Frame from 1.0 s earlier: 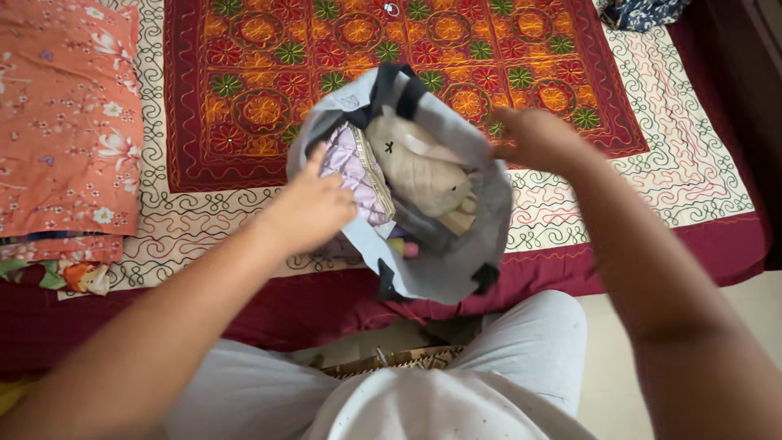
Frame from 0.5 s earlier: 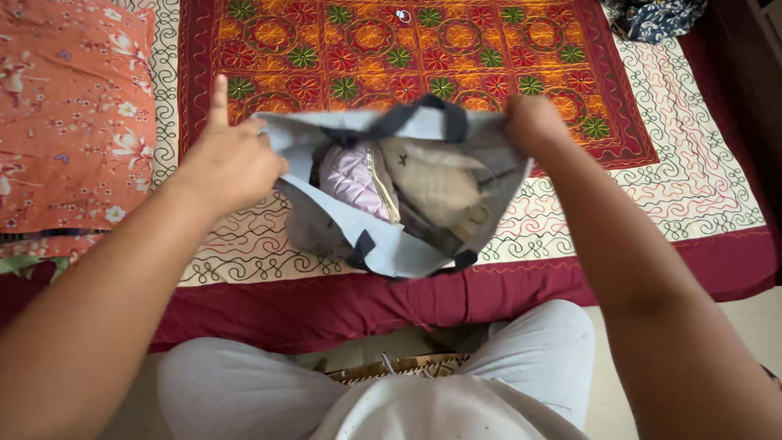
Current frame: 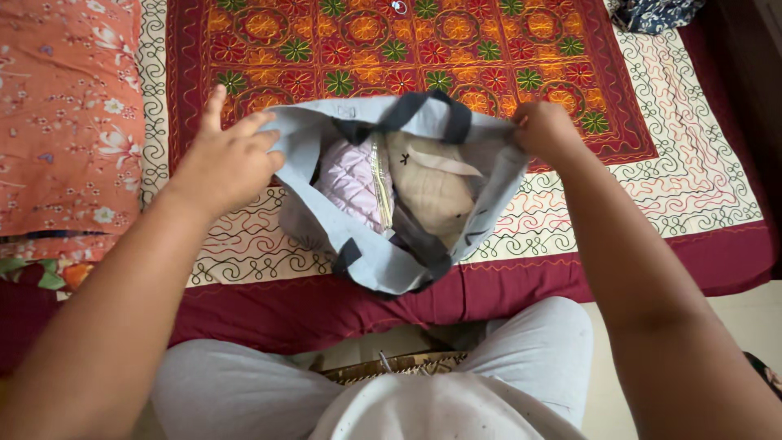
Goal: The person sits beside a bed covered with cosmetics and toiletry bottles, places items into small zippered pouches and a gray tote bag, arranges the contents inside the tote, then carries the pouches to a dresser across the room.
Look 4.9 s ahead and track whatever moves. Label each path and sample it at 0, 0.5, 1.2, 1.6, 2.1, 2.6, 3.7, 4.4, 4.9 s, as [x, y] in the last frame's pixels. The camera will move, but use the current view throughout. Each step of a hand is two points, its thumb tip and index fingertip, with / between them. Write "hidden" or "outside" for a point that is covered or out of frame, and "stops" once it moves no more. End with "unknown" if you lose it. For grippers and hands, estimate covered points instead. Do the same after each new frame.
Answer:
lilac quilted zippered pouch: [357, 183] [357, 183] [357, 183] [357, 183] [357, 183] [357, 183] [357, 183] [370, 210] [376, 224]
left hand: [268, 161]/[272, 164] [330, 148]/[341, 139] [338, 173]/[344, 167] [335, 181]/[341, 179] [301, 213]/[274, 180] [259, 313]/[246, 294] [265, 311]/[260, 301] [393, 197]/[390, 175] [369, 224]/[363, 198]
right hand: [516, 135]/[513, 121] [476, 140]/[473, 120] [434, 183]/[435, 154] [429, 194]/[431, 161] [484, 192]/[486, 170] [481, 275]/[481, 264] [483, 280]/[482, 273] [399, 191]/[399, 154] [419, 209]/[434, 167]

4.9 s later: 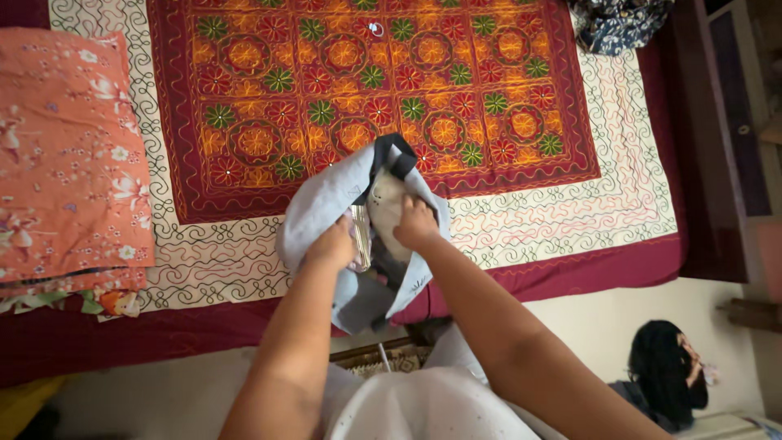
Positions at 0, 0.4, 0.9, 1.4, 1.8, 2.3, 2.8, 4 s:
lilac quilted zippered pouch: [358, 238] [357, 244] [359, 251] [356, 243] [348, 232] [338, 226] [341, 230] [492, 203]
beige pouch with white strap: [390, 213] [390, 220] [391, 225] [394, 227] [420, 217] [473, 183] [474, 201] [508, 242]
left hand: [351, 244]/[345, 218] [353, 242]/[339, 208] [362, 245]/[346, 221] [367, 228]/[351, 215] [363, 251]/[350, 231] [364, 268]/[335, 246] [356, 251]/[330, 234] [496, 213]/[478, 213]
right hand: [394, 230]/[407, 190] [392, 237]/[410, 191] [392, 241]/[415, 198] [401, 211]/[404, 199] [450, 201]/[453, 188] [500, 173]/[492, 164] [497, 203]/[500, 194] [525, 231]/[529, 221]

